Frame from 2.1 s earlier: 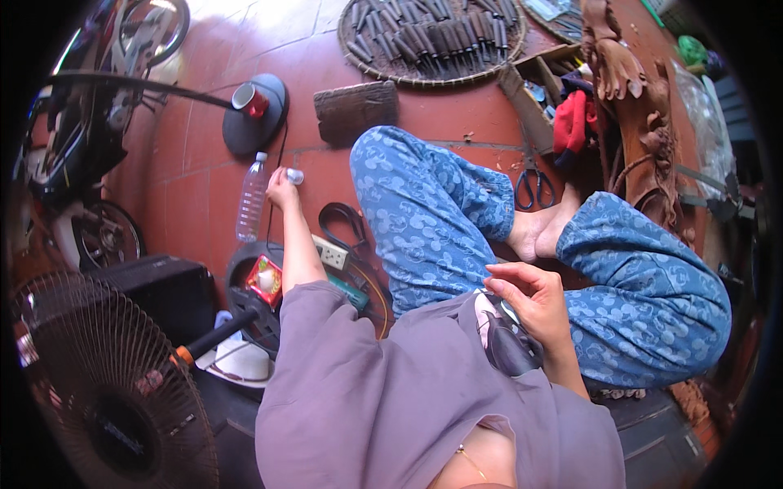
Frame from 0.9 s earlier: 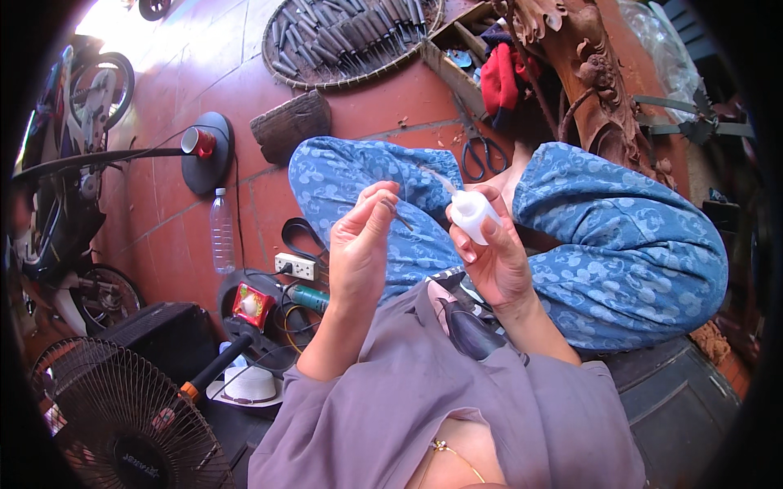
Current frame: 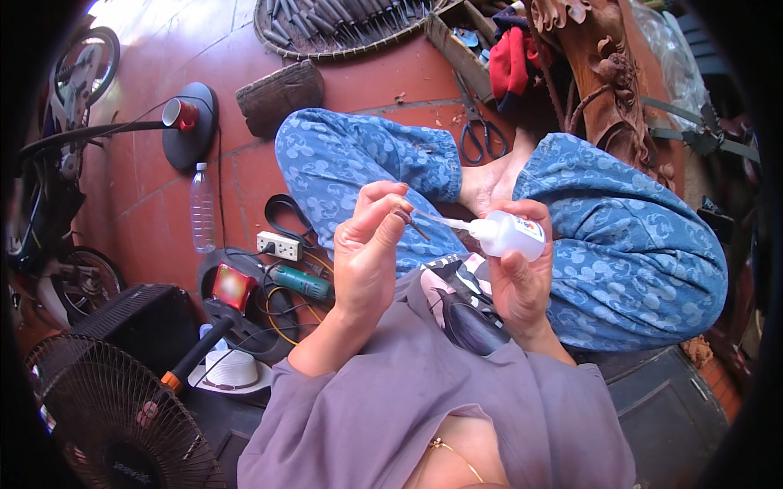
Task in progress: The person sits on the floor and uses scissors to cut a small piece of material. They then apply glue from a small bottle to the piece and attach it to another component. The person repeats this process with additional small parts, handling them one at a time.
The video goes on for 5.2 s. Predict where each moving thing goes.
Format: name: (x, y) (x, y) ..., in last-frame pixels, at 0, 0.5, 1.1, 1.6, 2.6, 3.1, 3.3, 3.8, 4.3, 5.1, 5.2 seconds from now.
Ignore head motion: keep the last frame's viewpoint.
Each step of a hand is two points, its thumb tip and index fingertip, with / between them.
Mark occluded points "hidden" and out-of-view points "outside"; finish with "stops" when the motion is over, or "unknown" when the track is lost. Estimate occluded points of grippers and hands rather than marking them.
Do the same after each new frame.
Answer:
small white glue bottle: (508, 235) (519, 248) (530, 263) (533, 268) (533, 271) (533, 273) (549, 262) (493, 220) (488, 222) (475, 226) (476, 229)
small carved wooden piece with thin stem: (410, 222) (416, 225) (428, 230) (435, 229) (437, 229) (433, 228) (440, 230) (456, 234) (460, 239) (454, 238) (452, 238)
left hand: (402, 218)/(412, 207) (411, 222)/(419, 208) (422, 228)/(431, 216) (428, 228)/(436, 215) (430, 228)/(438, 214) (423, 224)/(434, 211) unknown
right hand: (499, 259)/(512, 201) (532, 270)/(525, 210) (504, 292)/(531, 228) (483, 299)/(533, 235) unknown

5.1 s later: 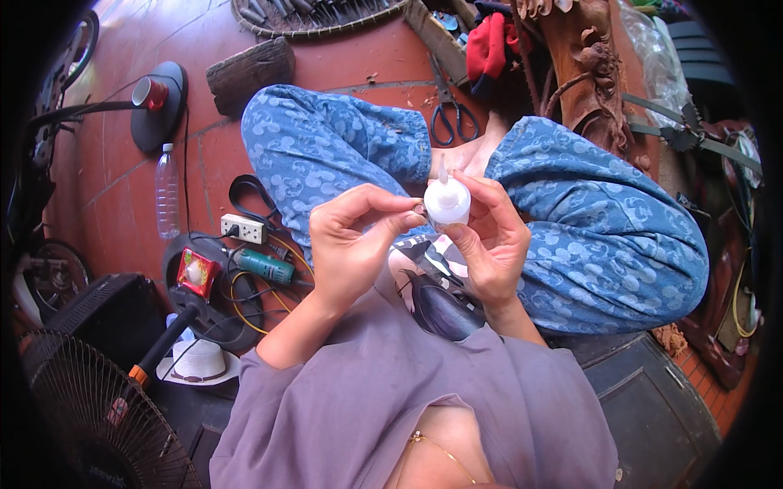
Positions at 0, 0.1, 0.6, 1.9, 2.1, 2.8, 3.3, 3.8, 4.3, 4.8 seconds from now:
small white glue bottle: (447, 202) (447, 205) (446, 210) (446, 202) (440, 204) (385, 191) (391, 61) (394, 88) stops
small carved wooden piece with thin stem: (423, 214) (422, 213) (417, 214) (413, 209) (403, 206) (367, 196) (325, 137) (348, 134) (358, 147) (362, 185)
left hand: (411, 217)/(411, 205) (412, 219)/(410, 208) (406, 221)/(408, 217) (402, 217)/(399, 209) (407, 215)/(406, 207) (367, 201)/(363, 195) (317, 134)/(328, 125) (324, 125)/(341, 117) (358, 151)/(365, 132) (373, 210)/(381, 174)
right hand: (443, 227)/(456, 179) (441, 229)/(457, 182) (438, 239)/(457, 191) (434, 230)/(448, 181) (442, 226)/(454, 185) (397, 212)/(409, 166) (384, 72)/(399, 53) (406, 91)/(422, 81) (366, 164)/(353, 176) (378, 196)/(358, 209)

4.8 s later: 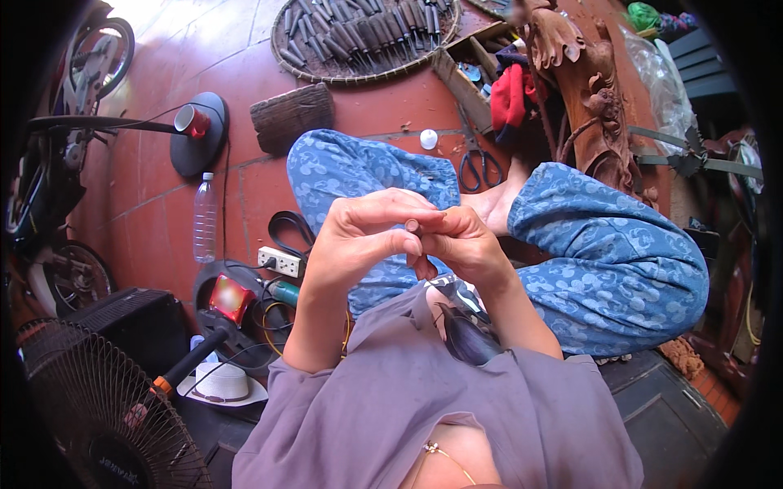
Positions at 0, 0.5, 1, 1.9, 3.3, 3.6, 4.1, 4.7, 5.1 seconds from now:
small white glue bottle: (428, 139) (428, 139) (428, 139) (428, 139) (441, 147) (483, 255) (501, 279) (491, 291) (488, 295)
small carved wooden piece with thin stem: (412, 227) (420, 195) (414, 228) (411, 268) hidden (377, 241) (391, 241) stops
left hand: (422, 248)/(429, 218) (409, 209)/(416, 186) (425, 231)/(422, 220) (419, 266)/(417, 251) (332, 230)/(348, 226) (358, 235)/(372, 238) (383, 246)/(402, 236) (392, 245)/(407, 234) (394, 246)/(409, 235)
right hand: (424, 237)/(407, 247) (442, 206)/(426, 235) (431, 225)/(410, 244) (411, 259)/(403, 267) (417, 165)/(441, 133) (500, 267)/(483, 226) (462, 312)/(502, 248) (436, 315)/(498, 257) (435, 316)/(500, 260)

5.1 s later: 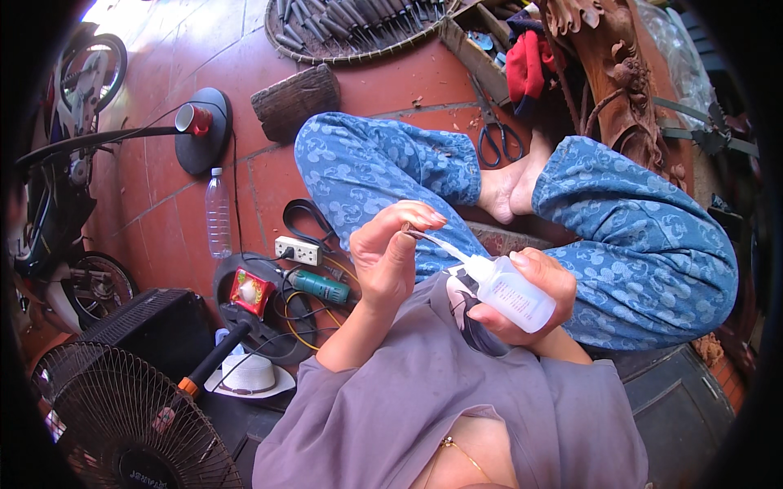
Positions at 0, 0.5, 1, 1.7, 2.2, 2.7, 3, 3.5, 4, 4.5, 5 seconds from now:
small white glue bottle: (514, 295) (517, 295) (519, 293) (510, 187) (450, 87) (446, 104) stops
small carved wooden piece with thin stem: (412, 232) (414, 231) (415, 230) (411, 191) (389, 117) (378, 81) hidden hidden hidden hidden hidden
left hand: (410, 242)/(427, 227) (410, 240)/(427, 227) (409, 238)/(426, 223) (400, 183)/(411, 172) (364, 63)/(375, 57) (364, 73)/(373, 69) (363, 70)/(376, 63) (369, 56)/(382, 53) (310, 46)/(323, 41) (253, 55)/(262, 50) (338, 18)/(353, 12)
right hand: (457, 318)/(527, 259) (460, 318)/(533, 260) (464, 313)/(532, 259) (505, 187)/(518, 145) (448, 94)/(457, 77) (457, 130)/(475, 100) (452, 75)/(473, 49) (443, 15)/outside (719, 304)/(719, 302) (680, 253)/(689, 257) (684, 267)/(687, 277)

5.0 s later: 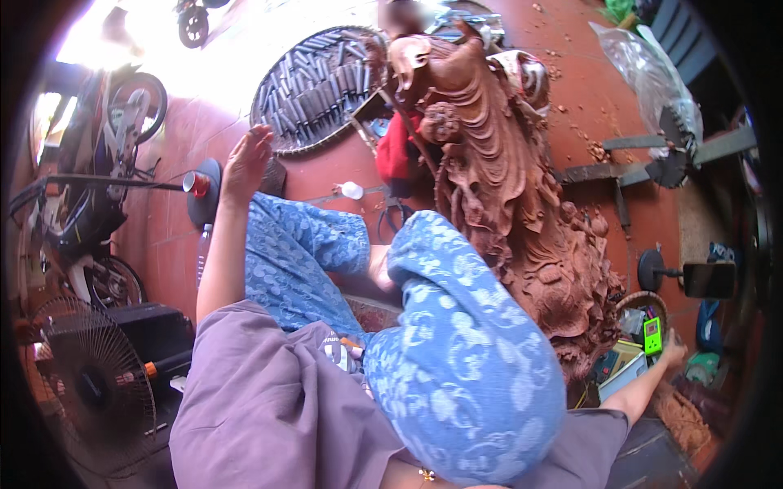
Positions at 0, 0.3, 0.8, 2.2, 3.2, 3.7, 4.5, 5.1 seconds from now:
clear jar with brown powder: hidden (730, 355) (749, 267) (344, 170) (295, 200) (290, 191) (311, 190) (323, 218)
metal jar lid with red label: hidden (725, 336) (712, 268) (353, 172) (310, 190) (355, 213) (367, 206) (367, 206)
left hand: (237, 144)/(250, 135) (266, 154)/(276, 144) (321, 176)/(318, 172) (309, 183)/(309, 164) (316, 228)/(334, 188) (292, 217)/(297, 180) (317, 215)/(311, 174) (312, 186)/(319, 180)
right hand: (674, 324)/(680, 335) (735, 368)/(732, 357) unknown

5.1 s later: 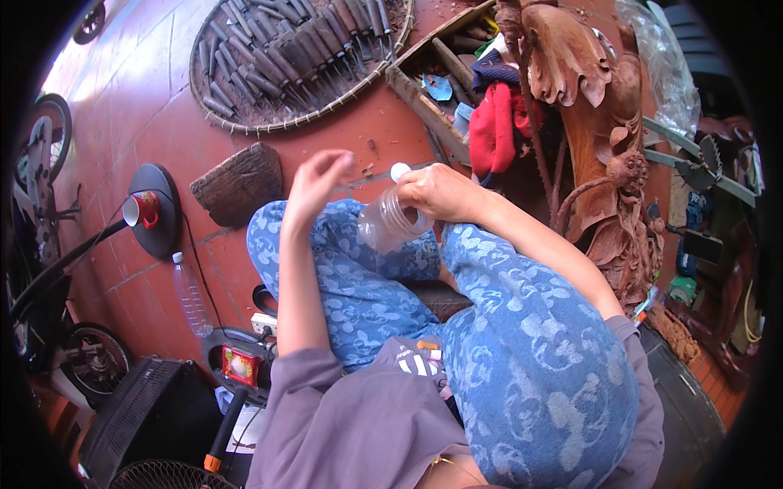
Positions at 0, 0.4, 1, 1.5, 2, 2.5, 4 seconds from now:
small carved wooden piece with thin stem: (367, 169) (375, 176) (387, 188) (532, 166) (542, 182) (543, 185) (472, 183)
clear jar with brown powder: (394, 219) (403, 157) (380, 142) stops
left hand: (356, 171)/(353, 156) (359, 149)/(353, 146) (386, 191)/(393, 169) (528, 183)/(526, 161) (541, 199)/(539, 180) (540, 202)/(538, 183) (476, 198)/(472, 182)
right hand: (411, 206)/(405, 202) (429, 151)/(428, 146) (419, 128)/(414, 125) (543, 173)/(540, 168) (549, 197)/(552, 188) (559, 190)/(557, 183) (503, 133)/(499, 135)

